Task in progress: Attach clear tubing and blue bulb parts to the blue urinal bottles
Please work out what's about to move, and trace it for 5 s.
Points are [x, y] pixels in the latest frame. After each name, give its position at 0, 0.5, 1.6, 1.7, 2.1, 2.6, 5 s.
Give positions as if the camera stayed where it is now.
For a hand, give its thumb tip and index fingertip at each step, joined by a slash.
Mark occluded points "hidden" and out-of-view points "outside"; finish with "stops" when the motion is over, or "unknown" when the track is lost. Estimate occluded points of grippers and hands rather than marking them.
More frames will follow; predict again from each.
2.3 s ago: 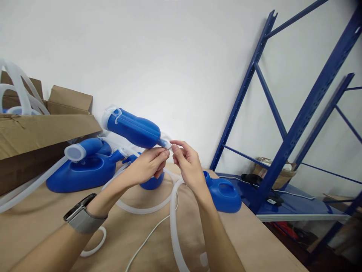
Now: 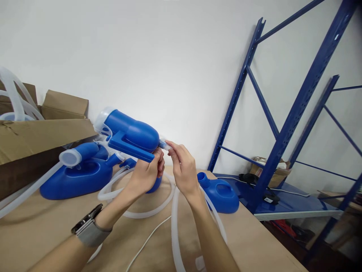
blue bulb receiver with white lid: [130, 134] [135, 131] [137, 134] [136, 133] [136, 137] [140, 137] [106, 191]
clear corrugated tubing with cap: [175, 225] [177, 225] [170, 224] [170, 225] [171, 223] [176, 237] [176, 206]
white plastic ring: [96, 252] [96, 252] [96, 252] [96, 252] [96, 252] [96, 252] [203, 187]
left hand: [165, 148]/[160, 161] [163, 146]/[158, 159] [163, 153]/[157, 164] [164, 154]/[158, 164] [164, 151]/[160, 163] [164, 148]/[157, 142] [108, 182]/[123, 153]
right hand: [172, 150]/[163, 141] [172, 149]/[164, 141] [174, 155]/[161, 140] [175, 154]/[162, 140] [173, 152]/[163, 141] [174, 148]/[169, 142] [193, 187]/[195, 195]

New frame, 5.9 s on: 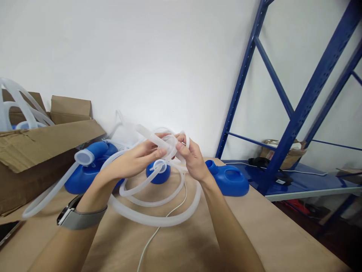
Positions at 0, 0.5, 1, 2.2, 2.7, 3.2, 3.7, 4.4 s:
clear corrugated tubing with cap: [158, 221] [153, 229] [150, 221] [189, 240] [159, 242] [142, 255] stops
white plastic ring: [187, 141] [220, 153] [211, 156] [183, 145] [176, 151] [170, 152] [173, 155] [166, 152]
blue urinal bottle: [231, 180] [231, 180] [218, 181] [162, 194] [154, 202] [152, 196] [154, 195] [149, 197]
left hand: [170, 153]/[174, 148] [136, 122]/[132, 124] [152, 143]/[144, 128] [149, 169]/[148, 131] [145, 176]/[150, 137] [140, 182]/[151, 146] [140, 188]/[155, 153] [131, 188]/[146, 156]
right hand: [173, 144]/[174, 149] [212, 153]/[217, 157] [202, 168]/[204, 161] [168, 146]/[171, 144] [170, 151]/[175, 151] [171, 146]/[163, 145] [160, 154]/[163, 146] [150, 167]/[159, 144]

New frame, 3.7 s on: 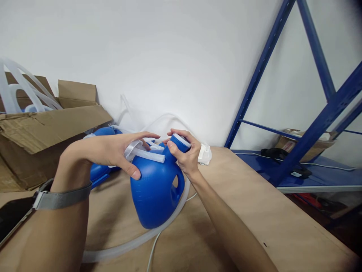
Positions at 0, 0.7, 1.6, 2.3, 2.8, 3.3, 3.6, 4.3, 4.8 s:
clear corrugated tubing with cap: [146, 237] [147, 234] [159, 240] [207, 241] [209, 243] [215, 245] [217, 235] [218, 239] [216, 240]
white plastic ring: [181, 140] [174, 135] [164, 144] [167, 156] [156, 171] [156, 180] stops
blue urinal bottle: [157, 187] [152, 188] [181, 187] [193, 190] [189, 195] [190, 205] [190, 203] [199, 207] [197, 206]
left hand: [145, 173]/[161, 139] [137, 174]/[152, 142] [140, 147]/[136, 129] [165, 167]/[173, 140] [155, 170]/[161, 159] [146, 184]/[156, 168] [147, 183]/[157, 165] [150, 189]/[164, 169] [150, 189]/[160, 171]
right hand: [167, 140]/[169, 132] [156, 153]/[165, 129] [156, 167]/[160, 146] [161, 180]/[162, 165] [155, 192]/[157, 172] [153, 201]/[157, 166] [175, 199]/[169, 169] [177, 200]/[168, 173] [175, 204]/[166, 173]

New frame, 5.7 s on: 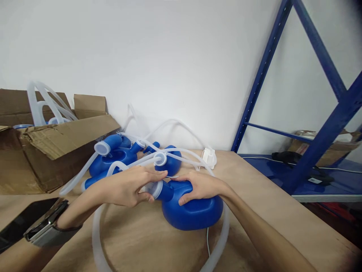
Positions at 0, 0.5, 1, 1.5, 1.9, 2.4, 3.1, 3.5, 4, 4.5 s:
clear corrugated tubing with cap: [221, 243] [222, 237] [222, 236] [223, 235] [223, 239] [224, 238] [223, 237] [223, 238] stops
left hand: [151, 195]/[171, 177] [158, 197]/[157, 180] [161, 191]/[156, 176] [157, 168]/[168, 175] [160, 167]/[164, 172] [176, 165]/[179, 175] [174, 171]/[174, 184] [175, 172]/[174, 187] [175, 172]/[176, 187] [174, 171]/[174, 183]
right hand: [178, 206]/[166, 180] [180, 202]/[172, 172] [181, 198]/[171, 174] [182, 204]/[169, 178] [182, 204]/[170, 171] [184, 203]/[177, 174] [185, 205]/[174, 188] [185, 205]/[176, 194] [186, 206]/[174, 189] [186, 206]/[174, 189]

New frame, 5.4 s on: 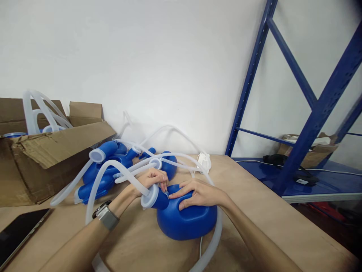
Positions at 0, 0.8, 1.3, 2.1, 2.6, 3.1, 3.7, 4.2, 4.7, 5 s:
blue bulb receiver with white lid: [93, 191] [93, 191] [93, 191] [105, 187] [109, 186] [139, 155] [226, 188] [231, 189] stops
clear corrugated tubing with cap: [214, 243] [214, 245] [213, 247] [182, 209] [191, 222] [215, 135] [232, 159] [223, 158] stops
white plastic ring: [152, 196] [152, 196] [159, 185] [222, 136] [245, 135] [280, 148] hidden hidden hidden hidden
blue urinal bottle: [186, 215] [186, 215] [187, 208] [227, 172] [252, 178] [262, 192] [255, 191] [255, 186] stops
blue urinal bottle: [167, 164] [167, 164] [167, 164] [167, 164] [167, 164] [167, 164] [167, 164] [167, 164] [163, 169] [166, 174]
clear corrugated tubing with cap: [127, 178] [127, 178] [127, 178] [127, 178] [127, 178] [127, 178] [127, 178] [127, 178] [160, 205] [160, 206]
left hand: [168, 177]/[164, 192] [169, 175]/[163, 188] [159, 164]/[163, 175] [133, 178]/[131, 170] [122, 179]/[114, 172] [143, 141]/[139, 146] [222, 172]/[215, 180] [221, 188]/[218, 182] [150, 170]/[151, 166] [129, 166]/[135, 165]
right hand: [177, 212]/[167, 199] [178, 210]/[166, 198] [183, 203]/[172, 185] [231, 163]/[231, 149] [250, 159]/[255, 149] [273, 171]/[270, 169] [261, 165]/[255, 169] [241, 166]/[245, 160] [159, 179]/[158, 157] [148, 175]/[154, 165]

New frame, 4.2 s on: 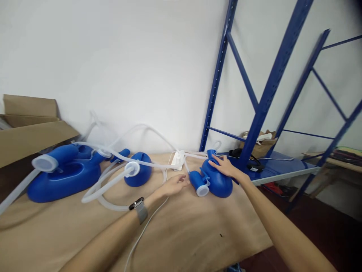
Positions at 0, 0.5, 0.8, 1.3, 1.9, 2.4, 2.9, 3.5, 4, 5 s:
blue urinal bottle: [139, 170] [134, 170] [138, 176] [138, 184] [135, 189] [138, 192] [139, 193] [134, 194] [133, 195] [135, 199]
clear corrugated tubing with cap: [117, 208] [126, 208] [128, 209] [128, 211] [123, 213] [123, 217] [125, 218] [131, 219] [130, 220] [136, 226]
left hand: [188, 183]/[186, 178] [115, 174]/[118, 169] [89, 171]/[99, 170] [101, 176]/[110, 185] [103, 178]/[95, 185] [104, 177]/[106, 190] [103, 178]/[99, 197] [98, 175]/[96, 193] [99, 184]/[94, 187] [78, 176]/[85, 163]
right hand: [207, 161]/[211, 155] [127, 181]/[127, 159] [115, 179]/[122, 168] [107, 187]/[121, 172] [101, 197]/[115, 177] [114, 178]/[116, 177] [117, 178]/[109, 176] [114, 174]/[108, 162] [114, 188]/[108, 169] [104, 199]/[101, 181]

